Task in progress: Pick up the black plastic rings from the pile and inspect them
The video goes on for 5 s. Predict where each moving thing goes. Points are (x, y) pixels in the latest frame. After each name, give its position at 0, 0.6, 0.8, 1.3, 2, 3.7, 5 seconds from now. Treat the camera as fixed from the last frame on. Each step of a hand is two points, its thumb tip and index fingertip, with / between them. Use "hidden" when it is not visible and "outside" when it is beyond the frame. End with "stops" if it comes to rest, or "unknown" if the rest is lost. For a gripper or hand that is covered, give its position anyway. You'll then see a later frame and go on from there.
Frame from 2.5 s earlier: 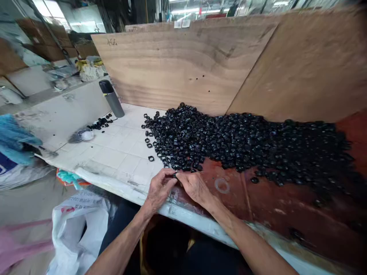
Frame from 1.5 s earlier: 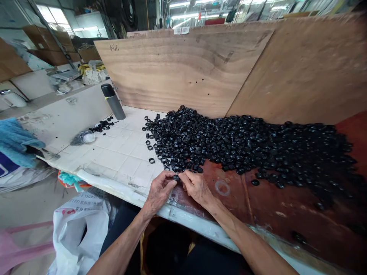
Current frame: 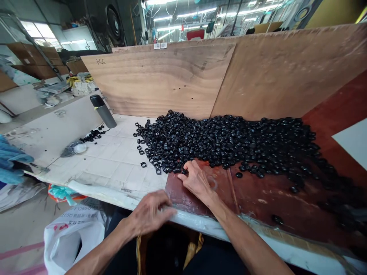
left hand: (171, 208)/(170, 206) (167, 180)/(164, 174) (167, 182)/(163, 175) (168, 185)/(167, 179) (166, 182)/(165, 177) (172, 262)/(168, 247) (165, 176)/(164, 172)
right hand: (181, 174)/(183, 172) (174, 172)/(178, 174) (172, 176)/(172, 172) (170, 177)/(171, 184) (168, 180)/(173, 187) (175, 187)/(177, 185) (173, 173)/(171, 166)

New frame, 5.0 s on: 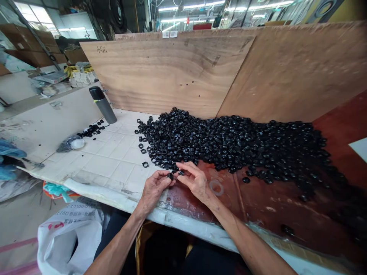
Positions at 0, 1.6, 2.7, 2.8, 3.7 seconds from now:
black plastic ring: (171, 176) (171, 182) (171, 181) (173, 191) hidden
left hand: (170, 179)/(168, 174) (171, 185)/(170, 180) (171, 184)/(172, 179) (174, 196)/(177, 192) (162, 176)/(163, 171)
right hand: (178, 175)/(176, 168) (176, 181)/(176, 189) (173, 183)/(173, 182) (173, 183)/(176, 187) (187, 171)/(186, 171)

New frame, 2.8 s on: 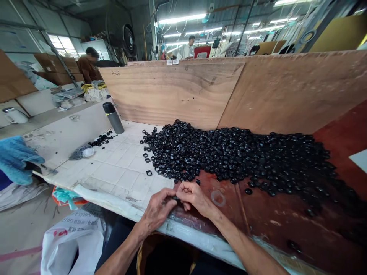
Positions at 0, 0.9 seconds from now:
left hand: (176, 203)/(179, 200) (165, 184)/(166, 179)
right hand: (175, 191)/(178, 195) (188, 180)/(187, 179)

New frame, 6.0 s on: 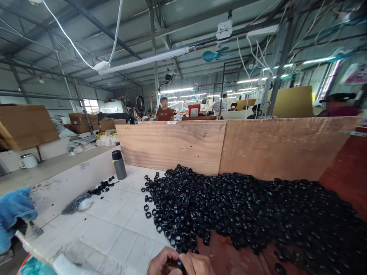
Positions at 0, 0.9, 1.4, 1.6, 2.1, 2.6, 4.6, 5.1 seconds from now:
black plastic ring: hidden (180, 261) outside hidden hidden hidden hidden hidden

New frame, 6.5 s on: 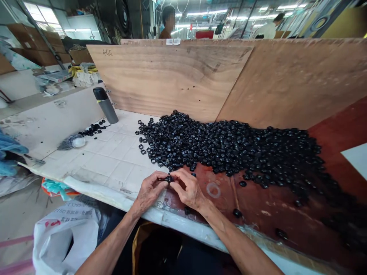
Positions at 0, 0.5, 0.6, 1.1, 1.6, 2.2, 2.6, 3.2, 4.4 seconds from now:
black plastic ring: hidden hidden hidden hidden hidden hidden (164, 173) (165, 179) (168, 180)
left hand: (168, 182)/(168, 178) (169, 184)/(169, 179) (169, 183)/(169, 178) (171, 183)/(170, 179) (169, 188)/(171, 183) (159, 175)/(158, 168) (164, 176)/(165, 175) (165, 184)/(165, 177) (168, 184)/(169, 178)
right hand: (173, 181)/(172, 182) (173, 179)/(172, 183) (173, 180)/(172, 181) (175, 179)/(174, 182) (173, 185)/(174, 183) (181, 196)/(178, 192) (175, 188)/(174, 189) (175, 179)/(173, 176) (172, 180)/(169, 181)

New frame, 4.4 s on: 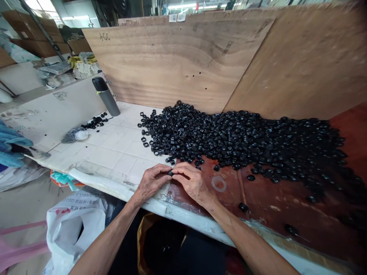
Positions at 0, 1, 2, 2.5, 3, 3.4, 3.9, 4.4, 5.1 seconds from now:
left hand: (170, 177)/(171, 171) (169, 178)/(171, 172) (171, 177)/(172, 170) (172, 178)/(172, 171) (171, 178)/(172, 172) (170, 176)/(170, 170) (170, 183)/(175, 178) (167, 178)/(165, 175) (170, 174)/(169, 167)
right hand: (175, 174)/(172, 174) (172, 177)/(175, 178) (175, 175)/(170, 174) (175, 174)/(173, 171) (175, 174)/(174, 172) (174, 174)/(179, 184) (173, 175)/(174, 177) (181, 175)/(176, 169) (176, 172)/(175, 170)

